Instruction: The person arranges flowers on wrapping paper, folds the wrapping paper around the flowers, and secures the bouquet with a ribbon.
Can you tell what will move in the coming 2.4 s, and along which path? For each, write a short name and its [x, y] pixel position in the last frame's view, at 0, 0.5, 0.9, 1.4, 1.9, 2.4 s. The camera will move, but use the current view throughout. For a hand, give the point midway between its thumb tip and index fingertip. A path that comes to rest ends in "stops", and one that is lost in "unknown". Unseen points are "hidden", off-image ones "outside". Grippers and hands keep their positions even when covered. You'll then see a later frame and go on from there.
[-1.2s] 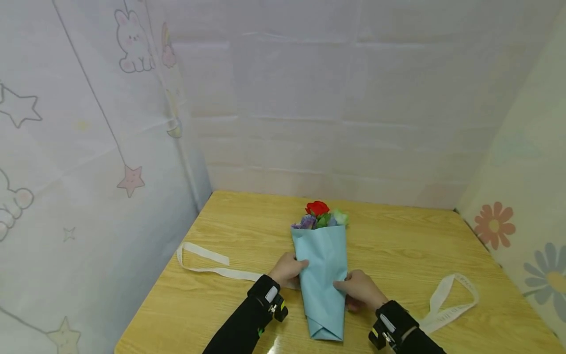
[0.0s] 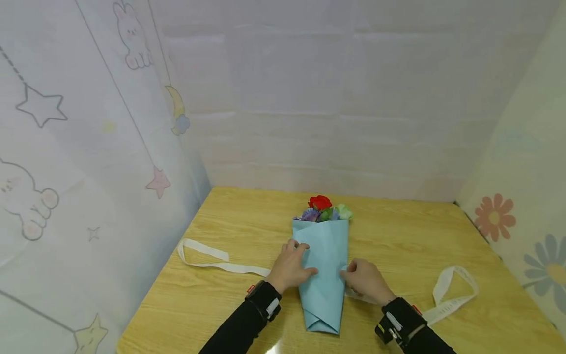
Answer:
white ribbon: [262, 271] [262, 271] [262, 271] [352, 283] [353, 270] [353, 273]
left hand: [317, 261] [317, 279] [297, 273] [276, 270] [265, 262] [248, 256]
right hand: [350, 278] [336, 280] [359, 284] [378, 288] [399, 276] [417, 281]

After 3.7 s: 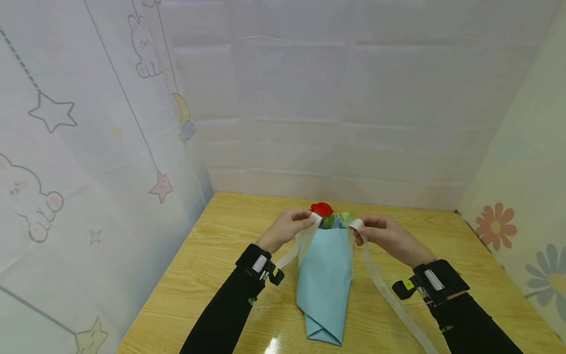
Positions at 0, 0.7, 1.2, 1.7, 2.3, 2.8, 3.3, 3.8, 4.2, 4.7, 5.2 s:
white ribbon: [307, 239] [341, 246] [333, 240] [332, 245] [332, 254] [332, 248] [334, 249] [332, 250] [332, 255] [329, 256] [326, 260]
left hand: [323, 221] [344, 242] [334, 233] [335, 236] [338, 242] [334, 250] [324, 251] [304, 250] [300, 245] [284, 246] [268, 255]
right hand: [363, 233] [332, 226] [334, 224] [334, 235] [340, 236] [345, 233] [350, 245] [376, 238] [368, 252] [393, 240] [386, 263]

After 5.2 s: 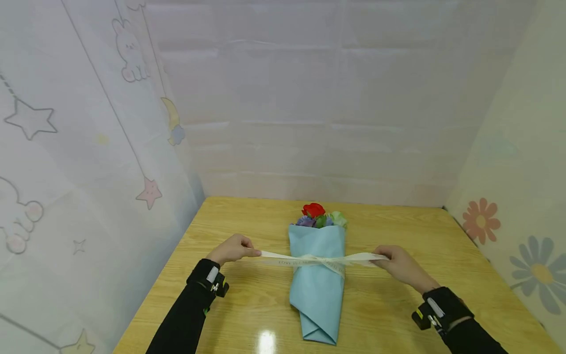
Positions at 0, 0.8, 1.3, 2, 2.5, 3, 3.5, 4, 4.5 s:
white ribbon: [318, 261] [315, 267] [316, 276] stops
left hand: [261, 257] [228, 262] [214, 270] [271, 259] [277, 267] [269, 273] [282, 245] [324, 226] [328, 226]

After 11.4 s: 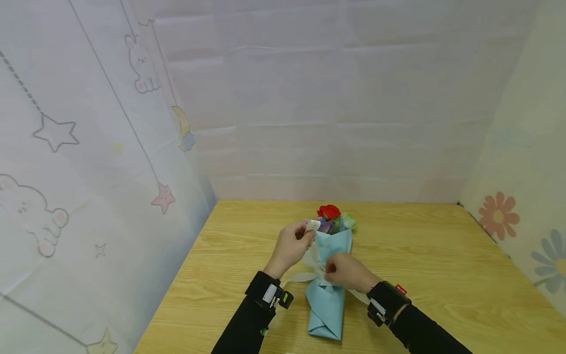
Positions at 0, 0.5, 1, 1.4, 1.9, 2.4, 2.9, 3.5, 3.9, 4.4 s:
white ribbon: [320, 273] [325, 270] [320, 270] [319, 267] [318, 266] [318, 267] [323, 262] stops
left hand: [321, 235] [311, 236] [314, 239] [315, 240] [317, 244] [318, 246] [312, 247] [310, 254] [309, 257] [309, 272]
right hand: [333, 278] [357, 280] [336, 274] [337, 269] [336, 271] [334, 263] [343, 248] [349, 244] [353, 235] [368, 235]

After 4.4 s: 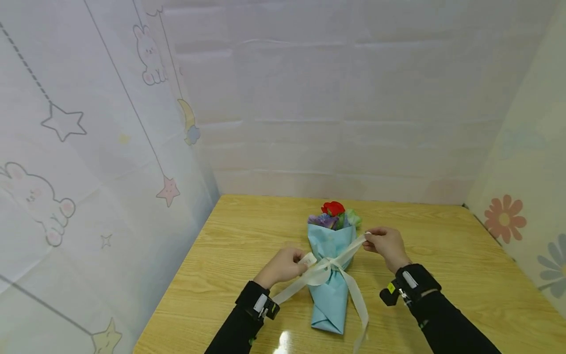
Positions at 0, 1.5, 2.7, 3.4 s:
left hand: [313, 269] [349, 251] [326, 239] unknown
right hand: [373, 234] [353, 229] [375, 326] unknown

